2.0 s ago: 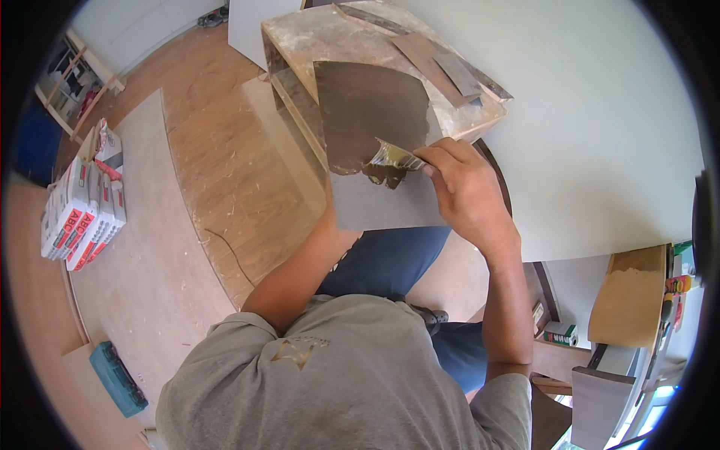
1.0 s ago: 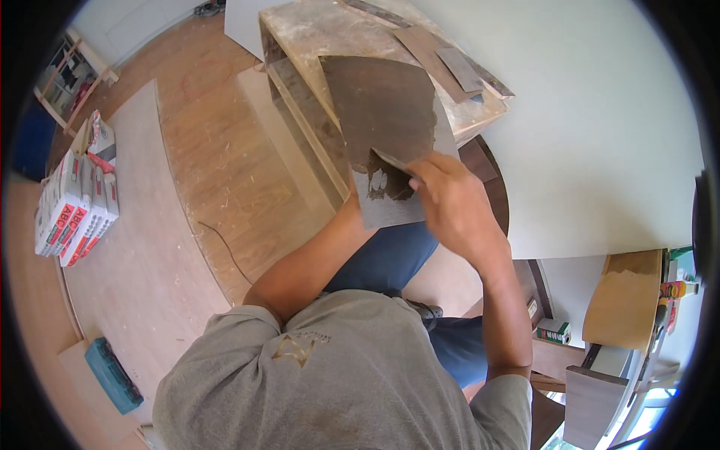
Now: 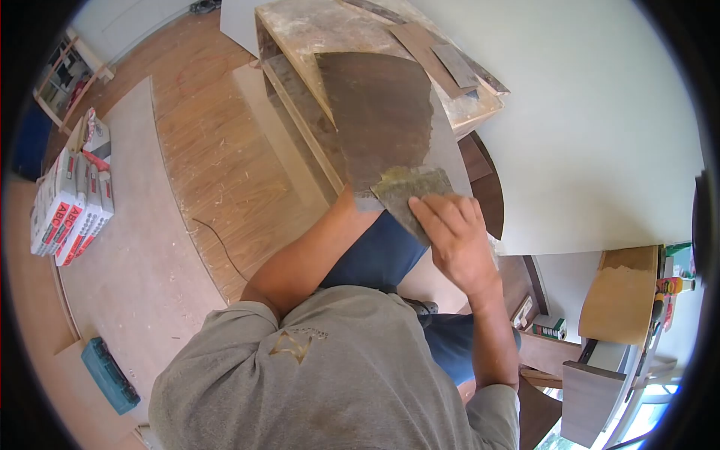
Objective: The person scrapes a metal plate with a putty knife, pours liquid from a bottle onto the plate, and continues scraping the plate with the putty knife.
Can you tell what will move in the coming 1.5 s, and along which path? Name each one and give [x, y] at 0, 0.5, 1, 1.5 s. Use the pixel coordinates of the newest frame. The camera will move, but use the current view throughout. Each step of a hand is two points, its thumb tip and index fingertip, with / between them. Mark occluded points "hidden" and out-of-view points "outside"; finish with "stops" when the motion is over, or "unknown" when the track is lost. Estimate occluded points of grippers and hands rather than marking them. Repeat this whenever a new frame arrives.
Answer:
flat metal scraper blade: [414, 198] [424, 180] [450, 196] [383, 230]
right hand: [437, 227]/[417, 197] [447, 203]/[442, 185] [467, 227]/[457, 190] [419, 246]/[398, 221]

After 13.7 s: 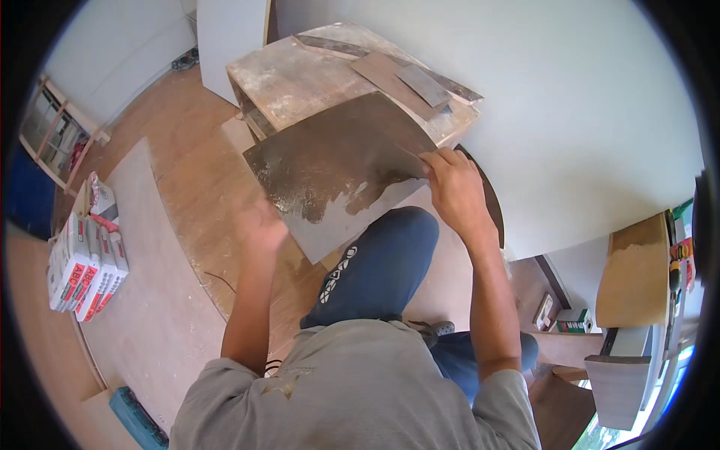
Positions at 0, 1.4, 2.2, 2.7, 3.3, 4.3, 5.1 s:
gray sheet with brown glue coating: [341, 171] [395, 164] stops
flat metal scraper blade: [412, 155] [477, 176] [528, 216] [529, 198] [490, 184] [490, 174] [488, 169]
bottle of amber glue with pink label: hidden [688, 244] [691, 239] [659, 153] [258, 114] [290, 108] [290, 126]
black bottle cap: hidden hidden hidden [666, 191] [331, 121] [341, 133] [342, 150]
left hand: [241, 184]/[267, 173] [195, 198]/[243, 154] [687, 259]/[688, 233] [641, 137]/[642, 111] [245, 129]/[267, 78] [267, 104]/[296, 82] [270, 120]/[294, 99]
right hand: [427, 165]/[424, 155] [500, 174]/[488, 165] [545, 210]/[539, 200] [544, 202]/[537, 189] [510, 185]/[499, 177] [511, 175]/[499, 165] [507, 170]/[497, 162]

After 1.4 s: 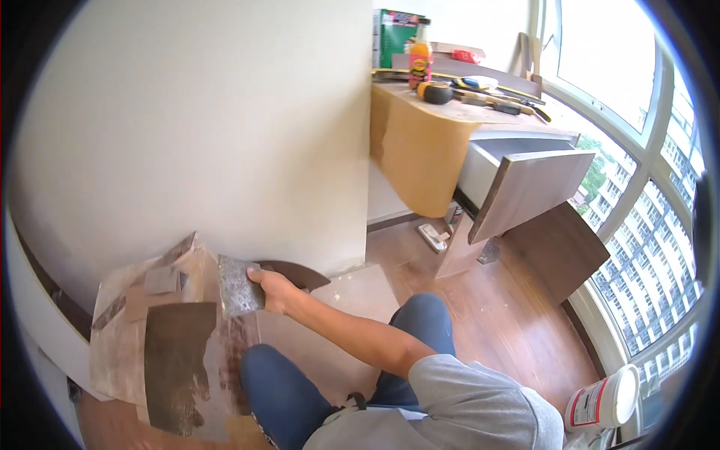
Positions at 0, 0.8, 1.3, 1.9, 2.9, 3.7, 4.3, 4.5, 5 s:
flat metal scraper blade: [240, 286] [296, 255] [283, 245] [259, 270] [250, 267] [244, 268] stops
bottle of amber glue with pink label: [420, 60] [417, 52] [235, 120] [116, 412] [126, 387] [135, 397] [138, 397] [140, 396] [142, 393]
black bottle cap: [424, 21] [417, 21] [292, 110] [130, 389] [151, 375] [161, 383] [165, 385] [168, 384] [170, 381]
left hand: outside/[136, 435] [435, 64]/[414, 53] [181, 174]/[177, 145] [121, 424]/[97, 396] [116, 398]/[110, 374] [125, 405]/[119, 385] [129, 407]/[122, 385] stops
right hand: [246, 265]/[237, 269] [300, 233]/[291, 234] [294, 230]/[281, 231] [267, 255]/[259, 258] [257, 251]/[248, 253] [251, 252]/[244, 255] stops

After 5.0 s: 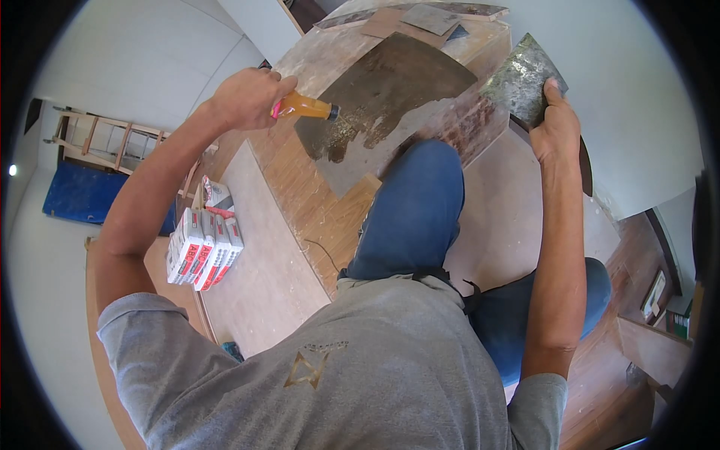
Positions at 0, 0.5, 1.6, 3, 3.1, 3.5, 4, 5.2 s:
flat metal scraper blade: [524, 81] [389, 88] [334, 96] [466, 45] [466, 47] [459, 43] stops
bottle of amber glue with pink label: [295, 106] [283, 116] [277, 120] [240, 124] [244, 122] [252, 121] [269, 139] [258, 178]
black bottle cap: [333, 112] [323, 113] [308, 106] [219, 97] [224, 95] [249, 90] [263, 101] [256, 122]
left hand: [270, 109]/[280, 88] [268, 128]/[269, 102] [282, 132]/[272, 105] [257, 125]/[244, 113] [263, 125]/[249, 110] [272, 127]/[255, 106] [283, 148]/[262, 127] [244, 196]/[287, 176]
right hand: [551, 74]/[541, 70] [426, 87]/[417, 72] [364, 107]/[348, 101] [491, 52]/[460, 45] [491, 55]/[461, 46] [384, 21]/[384, 16] [227, 112]/[252, 100] [258, 126]/[252, 116]

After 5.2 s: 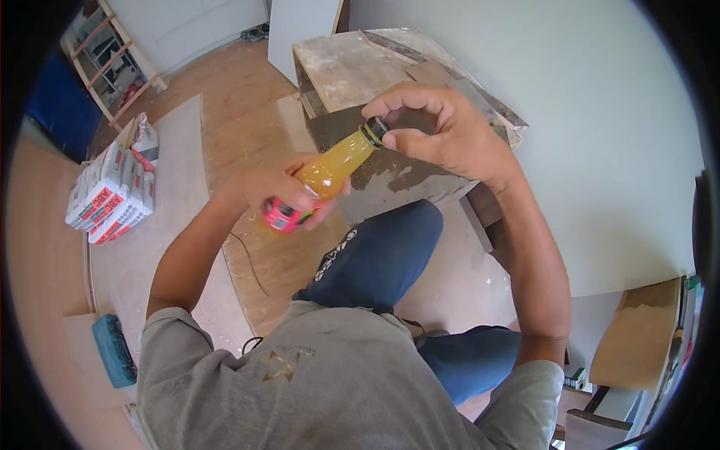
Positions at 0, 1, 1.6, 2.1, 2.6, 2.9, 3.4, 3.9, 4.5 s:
bottle of amber glue with pink label: [319, 181] [322, 185] [338, 145] [342, 139] [333, 145] stops
black bottle cap: [376, 129] [423, 88] [431, 128] [433, 135] [433, 134] [433, 131] [439, 132] [440, 132] [427, 141]
left hand: [308, 199]/[342, 192] [307, 200]/[344, 193] [316, 157]/[323, 130] [321, 143]/[334, 119] [309, 153]/[324, 125] [310, 152]/[324, 126] [315, 155]/[323, 131] [316, 157]/[326, 131] [317, 160]/[321, 133]
right hand: [383, 138]/[367, 116] [412, 116]/[399, 82] [425, 137]/[429, 117] [427, 143]/[432, 125] [428, 142]/[433, 126] [428, 140]/[434, 124] [434, 139]/[439, 123] [436, 140]/[439, 125] [425, 151]/[428, 130]

